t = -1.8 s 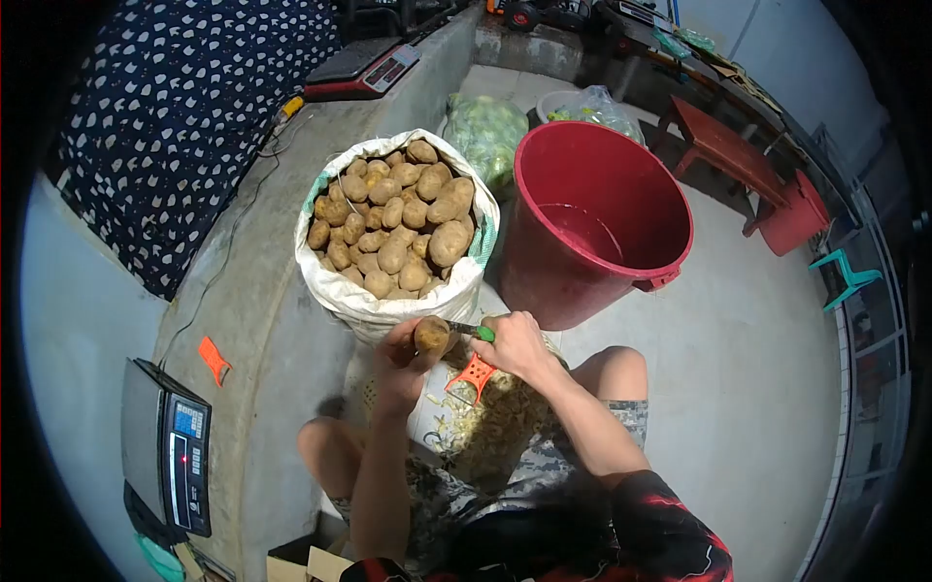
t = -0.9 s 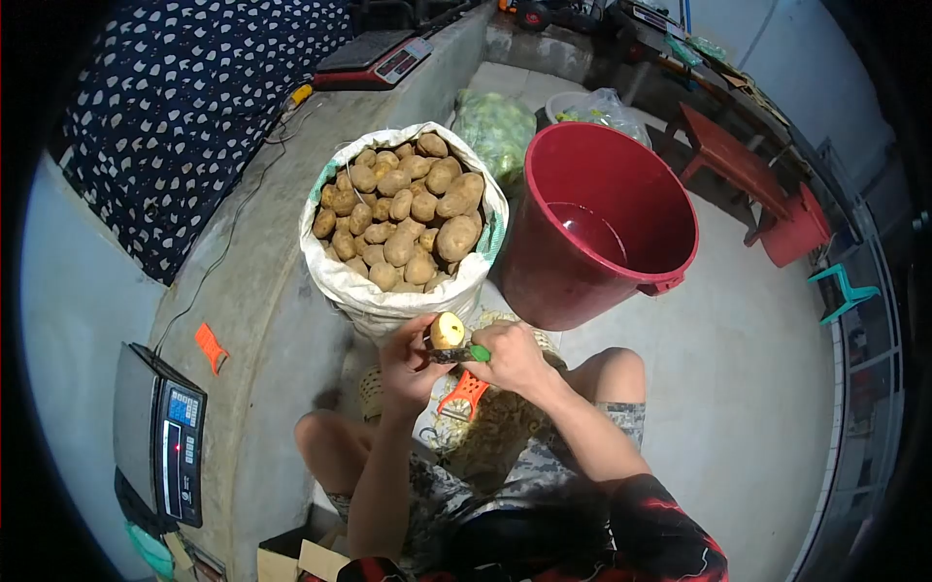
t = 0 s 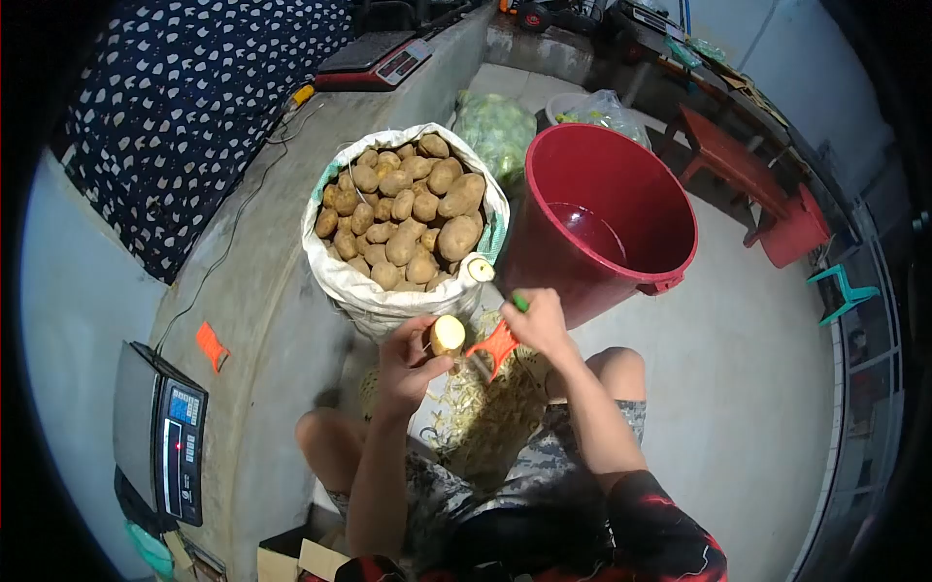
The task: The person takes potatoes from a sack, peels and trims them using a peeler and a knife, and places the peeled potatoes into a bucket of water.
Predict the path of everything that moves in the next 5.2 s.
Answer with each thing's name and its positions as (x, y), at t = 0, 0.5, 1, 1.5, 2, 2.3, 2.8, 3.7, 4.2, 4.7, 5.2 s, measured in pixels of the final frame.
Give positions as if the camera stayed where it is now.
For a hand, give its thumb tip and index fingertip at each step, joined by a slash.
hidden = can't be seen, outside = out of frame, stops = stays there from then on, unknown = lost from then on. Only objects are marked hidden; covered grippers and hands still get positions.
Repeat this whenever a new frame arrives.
small potato: (447, 335) (480, 357) (463, 356) (466, 354) (472, 359) (472, 359) (473, 362) (472, 365) (481, 365) (484, 368) (475, 367)
orange peeler: (495, 346) (505, 337) (508, 319) (500, 341) (505, 340) (502, 350) (509, 322) (508, 340) (504, 352) (511, 349) (510, 328)
green-handled knife: (513, 297) (520, 289) (532, 277) (527, 291) (528, 290) (527, 300) (534, 280) (535, 284) (534, 302) (536, 300) (534, 279)
left hand: (445, 361)/(433, 321) (483, 385)/(476, 337) (464, 378)/(458, 333) (470, 381)/(462, 333) (468, 385)/(463, 338) (473, 387)/(468, 337) (466, 383)/(467, 338) (469, 391)/(469, 341) (476, 393)/(474, 343) (477, 389)/(483, 351) (475, 386)/(477, 344)
right hand: (505, 305)/(515, 310) (514, 291)/(526, 295) (517, 286)/(527, 293) (508, 300)/(523, 300) (513, 296)/(526, 295) (510, 304)/(529, 299) (517, 288)/(526, 295) (515, 296)/(526, 304) (513, 300)/(526, 304) (515, 309)/(534, 303) (521, 291)/(534, 295)

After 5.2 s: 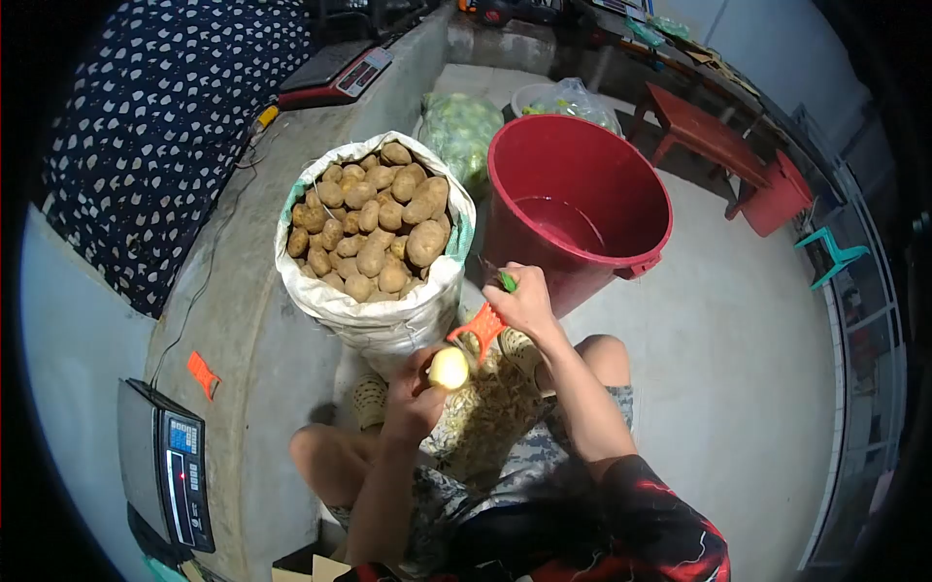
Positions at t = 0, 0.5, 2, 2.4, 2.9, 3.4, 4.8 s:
orange peeler: (482, 327) (488, 324) (477, 357) (474, 354) (479, 324) (474, 354) (475, 354)
green-handled knife: (501, 276) (511, 277) (501, 301) (498, 302) (505, 276) (497, 298) (503, 299)
left hand: (450, 389)/(449, 347) (450, 400)/(444, 350) (451, 397)/(438, 346) (443, 389)/(432, 340) (436, 383)/(429, 342) (451, 397)/(449, 346) (445, 393)/(448, 345)
right hand: (488, 289)/(504, 292) (493, 288)/(504, 298) (482, 302)/(500, 303) (480, 302)/(498, 299) (486, 284)/(502, 294) (474, 312)/(492, 303) (480, 308)/(495, 302)

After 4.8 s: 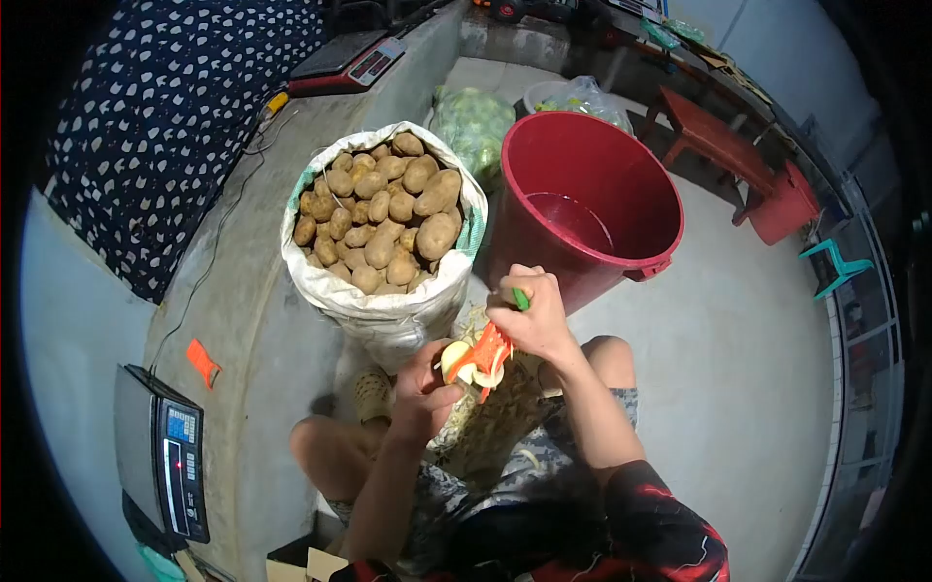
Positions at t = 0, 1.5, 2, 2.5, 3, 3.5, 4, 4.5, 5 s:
small potato: (457, 361) (440, 377) (438, 368) (434, 370) (443, 377) (451, 377) (444, 377) stops
orange peeler: (486, 352) (463, 353) (469, 338) (462, 348) (463, 361) (478, 331) (475, 349) (467, 359) (482, 325)
green-handled knife: (517, 297) (492, 303) (501, 298) (493, 301) (488, 316) (497, 280) (493, 294) (491, 308) (516, 285)
left hand: (454, 391)/(458, 342) (427, 353)/(440, 359) (422, 351)/(437, 354) (419, 348)/(435, 359) (428, 355)/(438, 358) (431, 357)/(445, 360) (428, 357)/(438, 358) (434, 353)/(444, 361) (433, 356)/(440, 365)
right hand: (493, 306)/(508, 300) (472, 315)/(480, 304) (481, 296)/(491, 296) (469, 309)/(484, 303) (474, 317)/(484, 310) (481, 294)/(505, 294) (474, 307)/(494, 306) (474, 309)/(491, 304) (491, 296)/(493, 294)

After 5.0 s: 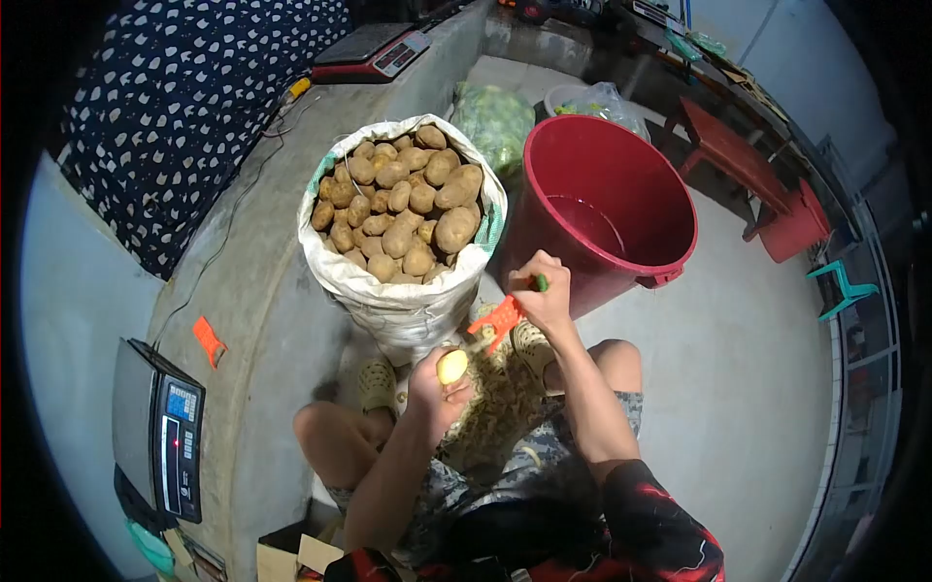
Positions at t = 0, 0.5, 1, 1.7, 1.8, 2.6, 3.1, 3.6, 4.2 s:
small potato: (451, 367) (460, 372) (469, 374) (427, 351) (429, 346) (453, 362) (459, 361) (452, 363) (449, 346)
orange peeler: (498, 320) (482, 354) (507, 321) (496, 329) (492, 329) (495, 319) (482, 349) (493, 324) (513, 309)
green-handled knife: (534, 282) (507, 310) (531, 272) (521, 281) (521, 280) (528, 276) (506, 299) (527, 277) (558, 275)
left hand: (447, 348)/(453, 357) (444, 347)/(455, 352) (455, 351)/(470, 358) (413, 328)/(433, 333) (413, 329)/(435, 337) (433, 345)/(449, 353) (433, 343)/(453, 353) (438, 345)/(456, 349) (429, 335)/(441, 333)
right hand: (508, 292)/(511, 290) (490, 316)/(503, 305) (515, 284)/(531, 286) (504, 289)/(518, 292) (503, 289)/(516, 292) (504, 284)/(517, 286) (488, 306)/(506, 298) (501, 293)/(514, 289) (530, 272)/(541, 275)

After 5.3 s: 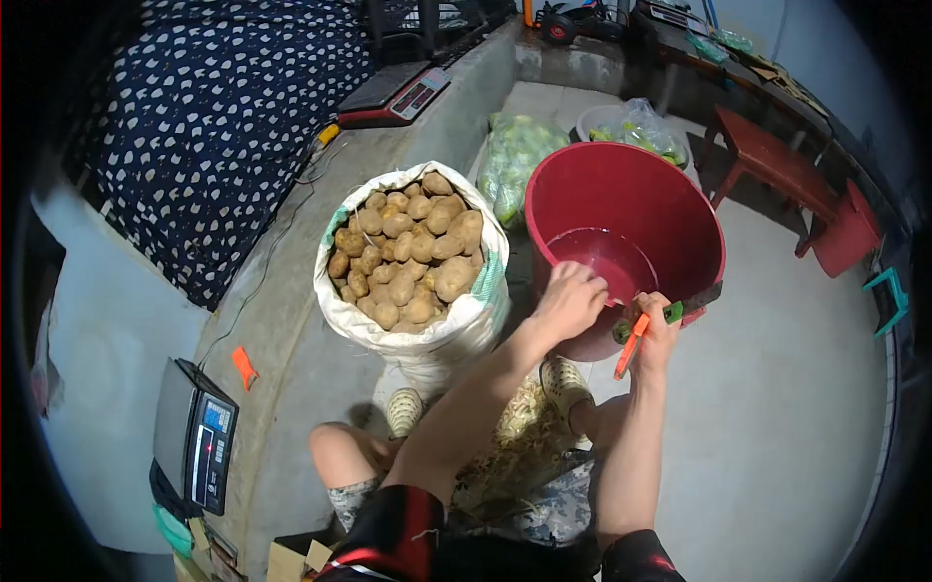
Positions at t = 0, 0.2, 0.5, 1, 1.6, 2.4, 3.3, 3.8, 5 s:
large potato: hidden hidden (422, 236) (453, 363) (441, 404) (436, 405) (446, 410) (435, 415) (426, 417)
orange peeler: (632, 345) (618, 340) (589, 342) (516, 368) (467, 392) (480, 378) (470, 393) (487, 364) (499, 359)
green-handled knife: (684, 306) (668, 309) (638, 308) (546, 320) (488, 343) (502, 329) (491, 343) (508, 321) (525, 316)
left hand: (603, 298)/(602, 289) (521, 252)/(517, 230) (447, 243)/(440, 231) (455, 387)/(450, 339) (446, 429)/(443, 382) (432, 428)/(440, 380) (443, 433)/(443, 381) (428, 435)/(440, 384) (406, 444)/(431, 390)
right hand: (644, 296)/(643, 313) (636, 292)/(637, 313) (610, 296)/(616, 322) (528, 321)/(534, 329) (467, 335)/(486, 346) (481, 332)/(493, 340) (474, 332)/(492, 343) (496, 322)/(503, 324) (504, 315)/(514, 324)

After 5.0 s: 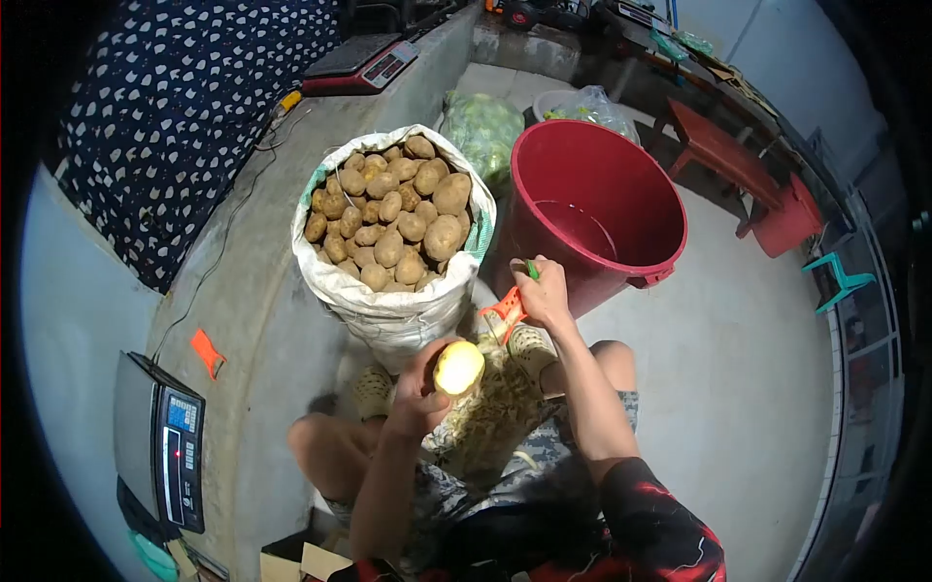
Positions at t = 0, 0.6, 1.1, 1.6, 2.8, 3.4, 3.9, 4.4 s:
large potato: (459, 368) (459, 364) (456, 354) (454, 366) (425, 341) (436, 346) (451, 360) (455, 368)
orange peeler: (505, 311) (503, 320) (489, 349) (500, 314) (496, 323) (491, 331) (489, 349) (494, 331)
green-handled knife: (530, 268) (524, 270) (508, 297) (521, 271) (517, 275) (514, 281) (512, 294) (514, 278)
left hand: (446, 399)/(456, 342) (451, 396)/(458, 338) (464, 389)/(450, 328) (450, 397)/(448, 334) (434, 360)/(410, 323) (445, 366)/(425, 324) (447, 389)/(448, 335) (454, 397)/(457, 340)
right hand: (512, 267)/(517, 277) (507, 280)/(511, 283) (492, 292)/(507, 296) (512, 276)/(517, 279) (503, 284)/(512, 288) (498, 289)/(510, 299) (490, 304)/(504, 300) (498, 286)/(512, 289)

